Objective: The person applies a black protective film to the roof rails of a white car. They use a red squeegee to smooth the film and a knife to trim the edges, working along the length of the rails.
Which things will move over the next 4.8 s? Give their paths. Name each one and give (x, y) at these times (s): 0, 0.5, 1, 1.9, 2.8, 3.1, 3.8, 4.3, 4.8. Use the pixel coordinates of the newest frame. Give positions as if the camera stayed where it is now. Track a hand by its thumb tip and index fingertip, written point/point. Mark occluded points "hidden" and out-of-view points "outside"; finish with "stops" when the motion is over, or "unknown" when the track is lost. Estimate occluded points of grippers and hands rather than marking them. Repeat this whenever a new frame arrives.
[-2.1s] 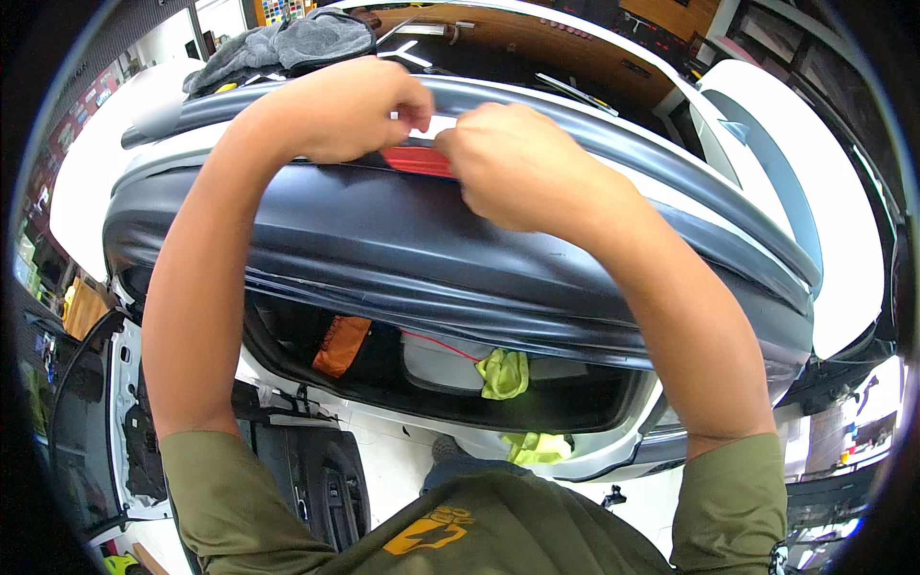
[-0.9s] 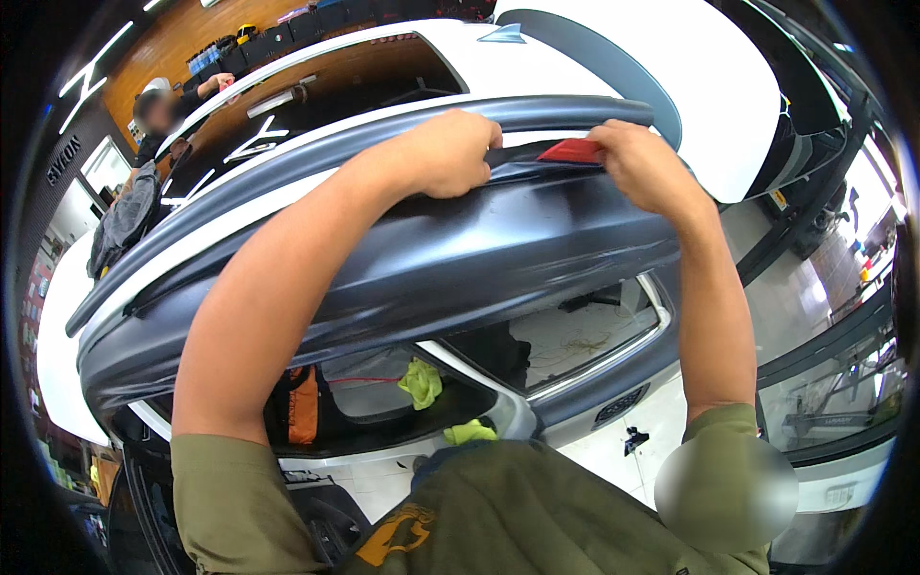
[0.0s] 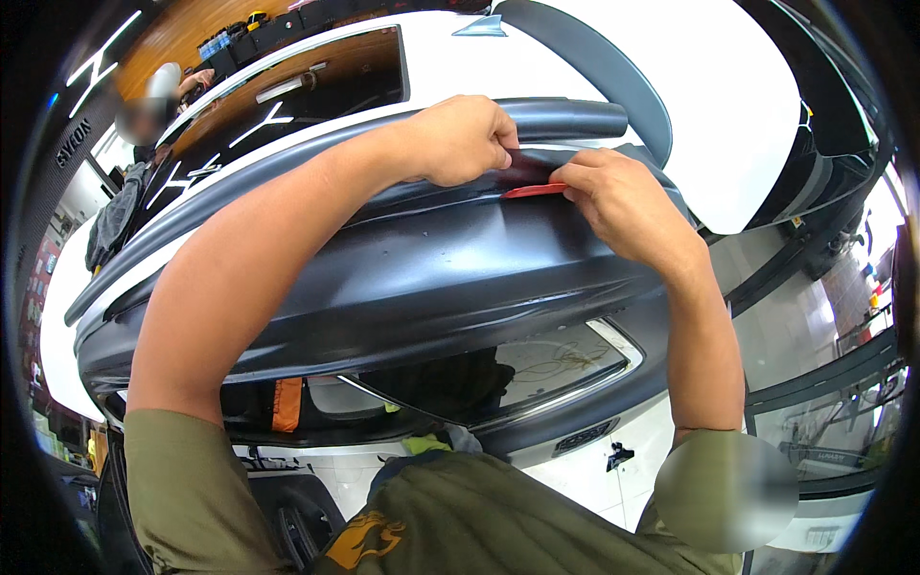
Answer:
red squeegee with blue edge: (538, 190) (505, 199) (441, 207) (242, 266) (649, 195) (632, 188) (531, 191) (546, 50) (463, 73)
black protective film: (410, 273) (374, 281) (286, 298) (264, 308) (507, 249) (517, 263) (468, 264) (335, 285) (335, 285)
left hand: (506, 164)/(503, 158) (415, 191)/(413, 180) (334, 200)/(331, 189) (261, 211)/(275, 200) (632, 158)/(622, 137) (642, 158)/(647, 137) (622, 115)/(632, 101) (273, 280)/(269, 263) (152, 312)/(148, 305)
right hand: (576, 192)/(573, 190) (545, 187)/(539, 186) (444, 200)/(447, 198) (269, 270)/(281, 267) (699, 202)/(685, 192) (681, 191)/(670, 187) (590, 189)/(583, 186) (567, 61)/(562, 55) (464, 63)/(463, 49)

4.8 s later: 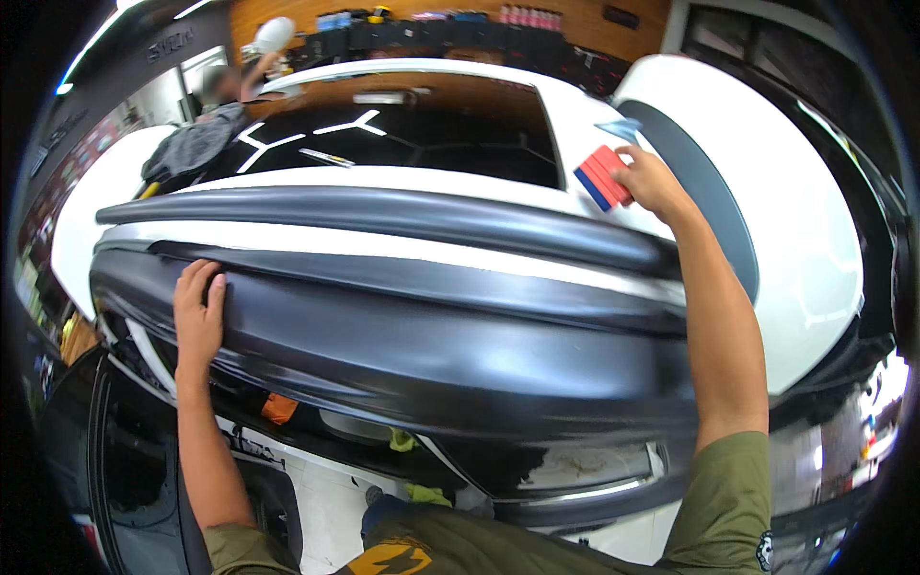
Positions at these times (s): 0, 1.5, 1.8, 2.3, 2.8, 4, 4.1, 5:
red squeegee with blue edge: (605, 178) (557, 182) (557, 182) (557, 182) (557, 182) (557, 182) (557, 182) (572, 178)
slim silver knife: (328, 157) (165, 250) (162, 248) (173, 253) (213, 150) (305, 133) (312, 136) (312, 161)
black protective film: (395, 331) (395, 331) (395, 331) (395, 331) (395, 331) (395, 331) (395, 331) (264, 289)
left hand: (216, 278)/(213, 266) (153, 266)/(157, 256) (153, 268)/(157, 257) (159, 264)/(163, 256) (161, 259)/(164, 250) (157, 263)/(157, 251) (160, 262)/(159, 248) (154, 247)/(159, 242)
right hand: (617, 174)/(615, 156) (188, 256)/(179, 244) (184, 249)/(181, 236) (199, 259)/(190, 246) (249, 143)/(257, 137) (332, 147)/(342, 139) (333, 154)/(343, 142) (584, 186)/(605, 189)

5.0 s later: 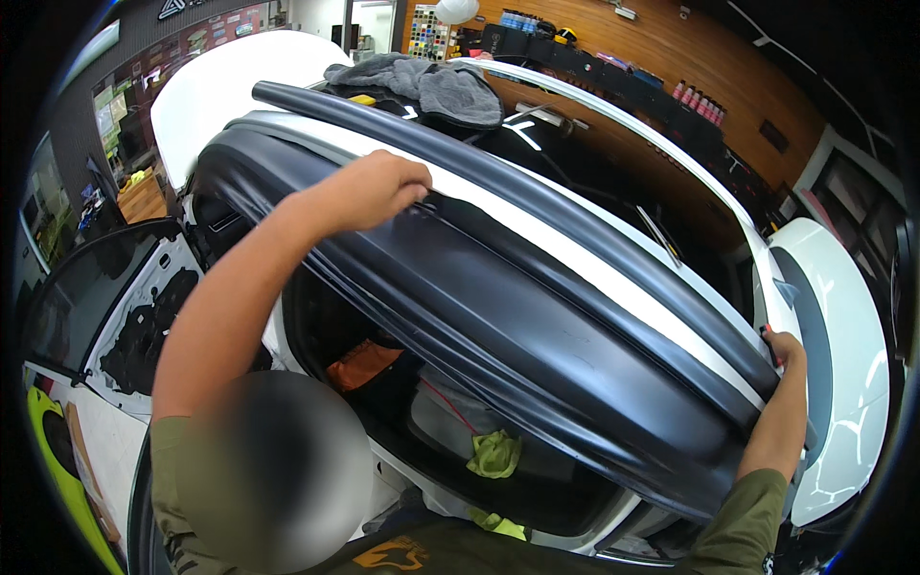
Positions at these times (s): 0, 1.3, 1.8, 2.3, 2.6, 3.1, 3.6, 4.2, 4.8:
red squeegee with blue edge: (768, 335) (410, 179) (601, 131) (674, 227) (680, 235) stops
slim silver knife: (658, 234) (658, 234) (658, 234) (658, 234) (657, 208) (295, 117) (279, 123) stops
black protective film: (489, 295) (315, 200) stops
left hand: (418, 191)/(421, 186) (308, 315)/(312, 297) (306, 296)/(312, 279) (311, 325)/(313, 311) (337, 381)/(340, 365) (337, 373)/(340, 365) (331, 384)/(344, 379) (332, 380)/(343, 376) (334, 377)/(341, 372)
right hand: (764, 338)/(771, 345) (439, 182)/(443, 177) (600, 124)/(612, 115) (673, 254)/(676, 255) (684, 224)/(681, 221) (316, 124)/(312, 122) (296, 121)/(296, 121) (297, 123)/(299, 123) (291, 127)/(294, 128)

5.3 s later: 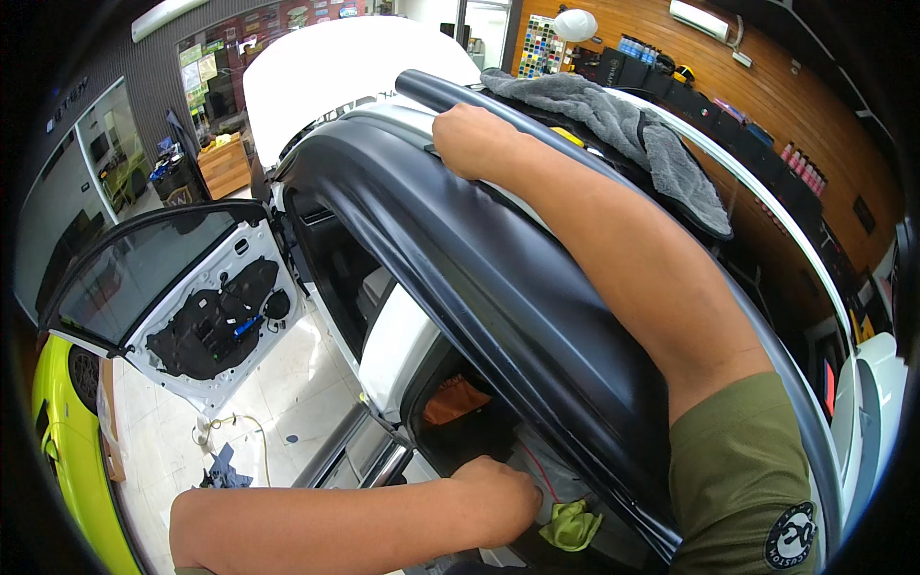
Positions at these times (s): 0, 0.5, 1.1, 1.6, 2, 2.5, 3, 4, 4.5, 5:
slim silver knife: (433, 148) (434, 150) (448, 147) (452, 153) (452, 152) (457, 156) (476, 169) (574, 245) (641, 318) (686, 374)
left hand: (509, 521)/(509, 504) (503, 519)/(503, 508) (503, 520)/(507, 507) (500, 520)/(508, 507) (493, 524)/(507, 511) (489, 518)/(507, 505) (494, 518)/(506, 504) (490, 501)/(490, 487) (495, 500)/(487, 467) (482, 486)/(467, 459)
right hand: (461, 153)/(460, 155) (463, 152)/(463, 153) (480, 147)/(475, 148) (484, 153)/(478, 152) (479, 151)/(477, 151) (491, 159)/(482, 156) (513, 175)/(503, 171) (617, 255)/(601, 241) (675, 317)/(666, 306) (712, 360)/(709, 352)

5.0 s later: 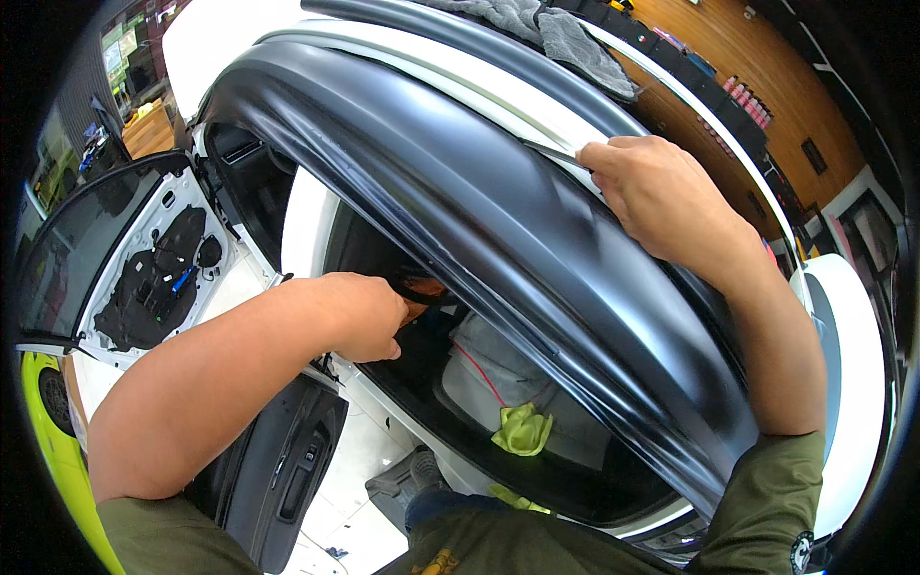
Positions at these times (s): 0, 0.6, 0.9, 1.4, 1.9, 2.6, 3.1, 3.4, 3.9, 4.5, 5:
slim silver knife: (562, 158) (619, 205) (646, 231) (688, 281) (731, 348) (767, 425) (777, 455) (780, 466) (782, 480) (785, 493) (790, 499)
black protective film: (532, 244) (532, 244) (532, 244) (532, 244) (532, 244) (532, 244) (532, 244) (532, 244) (532, 244) (532, 244) (768, 505)
left hand: (390, 352)/(376, 328) (386, 348)/(376, 313) (382, 346)/(372, 310) (386, 314)/(379, 283) (672, 324)/(685, 303) (707, 349)/(710, 326) (748, 429)/(758, 415) (771, 451)/(785, 444) (784, 470)/(797, 465) (791, 476)/(802, 475) (802, 495)/(803, 488)
right hand: (610, 178)/(607, 174) (667, 241)/(662, 234) (689, 273)/(687, 266) (719, 322)/(716, 313) (751, 381)/(749, 371) (776, 452)/(777, 437) (783, 476)/(785, 468) (787, 484)/(788, 476) (788, 498)/(790, 486) (786, 513)/(789, 501) (793, 513)/(794, 508)

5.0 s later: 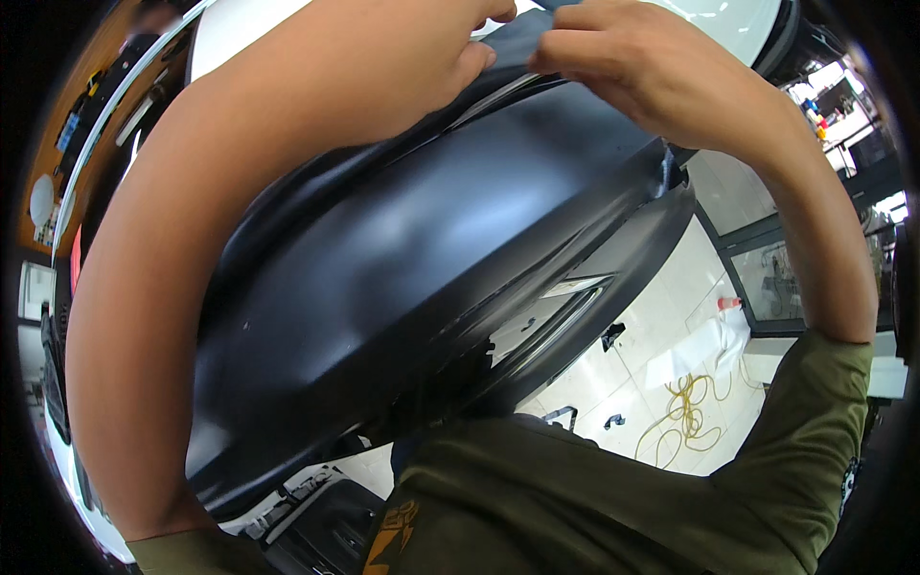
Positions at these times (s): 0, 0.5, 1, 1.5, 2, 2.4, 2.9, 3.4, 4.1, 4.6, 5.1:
slim silver knife: (506, 92) (539, 82) (582, 61) (594, 65) (606, 55) (614, 48) (620, 45) (624, 42) (632, 38) (650, 4) (726, 4)
black protective film: (388, 266) (403, 272) (420, 274) (427, 281) (435, 275) (430, 270) (435, 271) (435, 277) (425, 271) (419, 263) (376, 242)
left hand: (486, 54)/(477, 39) (539, 14)/(541, 1) (536, 16)/outside outside (576, 10)/outside outside outside outside (585, 18)/(586, 4) (580, 15)/(578, 2) (563, 25)/(573, 20)
right hand: (584, 83)/(568, 74) (611, 65)/(583, 53) (637, 46)/(620, 42) (653, 52)/(636, 46) (678, 46)/(661, 41) (687, 40)/(668, 35) (695, 34)/(667, 28) (698, 32)/(670, 22) (695, 29)/(676, 17) (699, 17)/(701, 4) (771, 67)/(765, 46)

